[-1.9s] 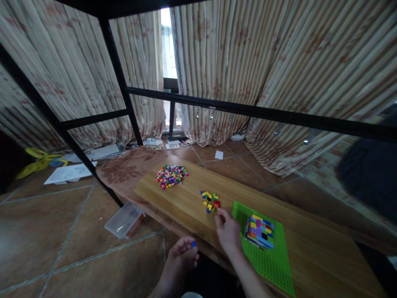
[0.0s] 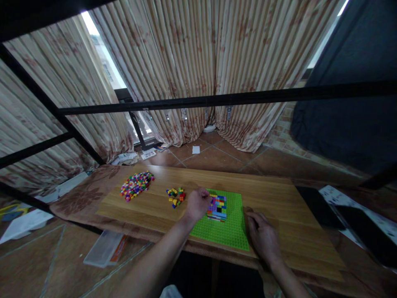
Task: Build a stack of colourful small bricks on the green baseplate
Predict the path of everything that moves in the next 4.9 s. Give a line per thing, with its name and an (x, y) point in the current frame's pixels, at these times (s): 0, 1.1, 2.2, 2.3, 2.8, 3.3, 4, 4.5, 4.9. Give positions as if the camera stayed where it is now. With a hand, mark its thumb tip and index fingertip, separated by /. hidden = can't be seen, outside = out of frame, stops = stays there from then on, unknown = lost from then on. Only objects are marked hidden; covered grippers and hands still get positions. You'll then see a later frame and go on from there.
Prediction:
left hand: (209, 199)/(211, 199) (184, 196)/(185, 199) (170, 205)/(173, 201) (169, 206)/(172, 201) (172, 202)/(175, 201) (175, 202)/(177, 200) (176, 201)/(178, 200) (165, 196)/(167, 193) (136, 189)/(137, 187)
right hand: (250, 219)/(245, 216) (250, 219)/(246, 216) (242, 222)/(246, 213) (242, 221)/(246, 213) (243, 221)/(246, 213) (242, 220)/(245, 213) (243, 221)/(246, 215) (245, 225)/(245, 218) unknown

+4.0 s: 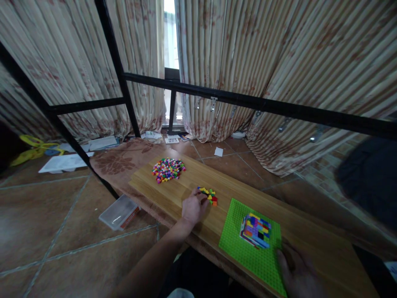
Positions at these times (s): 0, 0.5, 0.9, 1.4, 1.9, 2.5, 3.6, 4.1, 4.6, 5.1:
small lilac brick: hidden hidden hidden hidden (242, 211) (251, 213) (248, 215) (253, 218) stops
left hand: (207, 201)/(209, 200) (199, 192)/(200, 189) (169, 173)/(169, 171) (183, 175)/(183, 174) (248, 217)/(243, 212) (255, 215)/(249, 214) (251, 220)/(249, 218) (252, 214)/(253, 214) (251, 216)/(253, 216) (246, 214)/(252, 217)

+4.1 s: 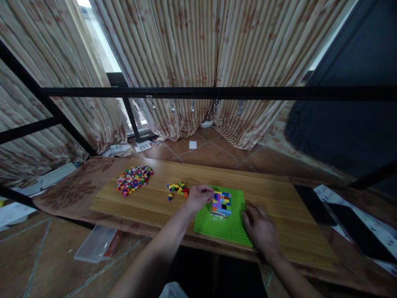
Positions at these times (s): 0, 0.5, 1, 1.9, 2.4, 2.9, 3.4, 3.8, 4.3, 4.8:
small lilac brick: (215, 196) (215, 195) (215, 196) (213, 194) (207, 225) (209, 227) (201, 215) (204, 203) (211, 194) (215, 195)
left hand: (214, 194)/(214, 193) (214, 195)/(215, 195) (210, 195)/(215, 196) (210, 196)/(213, 196) (204, 195)/(209, 195) (209, 232)/(212, 228) (199, 220)/(204, 217) (208, 209)/(208, 203) (211, 197)/(214, 195) (213, 195)/(216, 196)

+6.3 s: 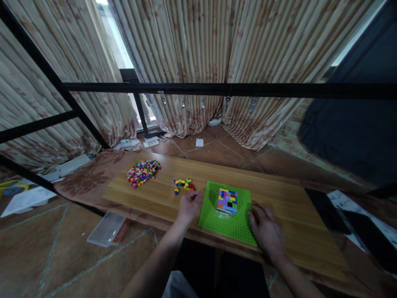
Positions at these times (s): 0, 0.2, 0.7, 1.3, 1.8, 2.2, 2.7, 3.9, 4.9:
left hand: (201, 194)/(203, 199) (184, 200)/(187, 200) (186, 193)/(191, 189) (190, 192)/(192, 191) (205, 201)/(208, 200) (183, 200)/(185, 198) (174, 189)/(177, 186) (179, 195)/(180, 196) (186, 258)/(184, 262)
right hand: (252, 214)/(252, 208) (251, 214)/(251, 209) (251, 215)/(252, 209) (252, 214)/(251, 208) (251, 214)/(252, 208) (251, 215)/(252, 209) (250, 215)/(252, 210) (254, 214)/(253, 209) (181, 252)/(182, 258)

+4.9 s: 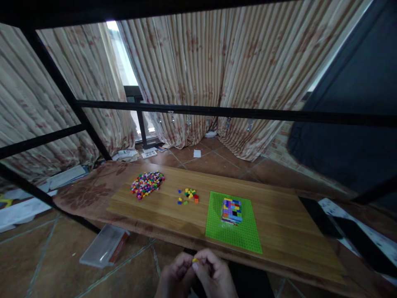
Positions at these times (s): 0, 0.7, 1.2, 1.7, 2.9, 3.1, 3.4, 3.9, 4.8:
small yellow brick: (195, 260) (193, 221) (192, 203) stops
small purple brick: hidden hidden (184, 232) (213, 218) (225, 203) stops
left hand: (200, 267)/(197, 273) (179, 252)/(178, 254) (189, 232)/(186, 231) (214, 216)/(212, 216) (225, 206)/(226, 202) (225, 206)/(227, 203) (225, 207)/(228, 202) (224, 204)/(227, 201) (227, 203)/(224, 199)
right hand: (195, 261)/(194, 269) (192, 206)/(191, 208) (209, 233)/(205, 229) (268, 240)/(264, 236) (264, 230)/(260, 226) stops

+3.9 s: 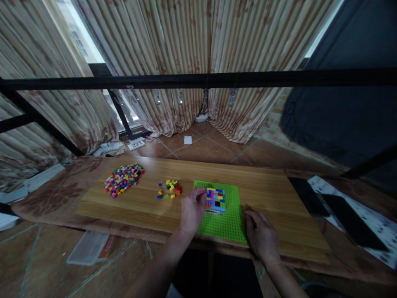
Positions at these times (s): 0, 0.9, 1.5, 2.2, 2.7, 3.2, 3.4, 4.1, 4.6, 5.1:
small dark blue brick: (159, 197) (159, 197) (159, 197) (160, 200) (188, 207) (203, 198) (205, 201) (220, 222) (219, 220) (223, 199)
left hand: (205, 195)/(208, 192) (209, 194)/(206, 190) (157, 203)/(157, 200) (158, 200)/(161, 200) (187, 209)/(190, 208) (203, 202)/(205, 199) (205, 204)/(207, 201) (220, 223)/(222, 219) (219, 219)/(217, 213) (203, 215)/(203, 213)
right hand: (248, 218)/(244, 214) (249, 218)/(244, 214) (248, 219)/(245, 215) (243, 215)/(242, 206) (242, 211)/(239, 204) (243, 210)/(240, 205) (247, 210)/(243, 203) (224, 229)/(219, 223) (220, 226)/(217, 219) (223, 202)/(222, 198)

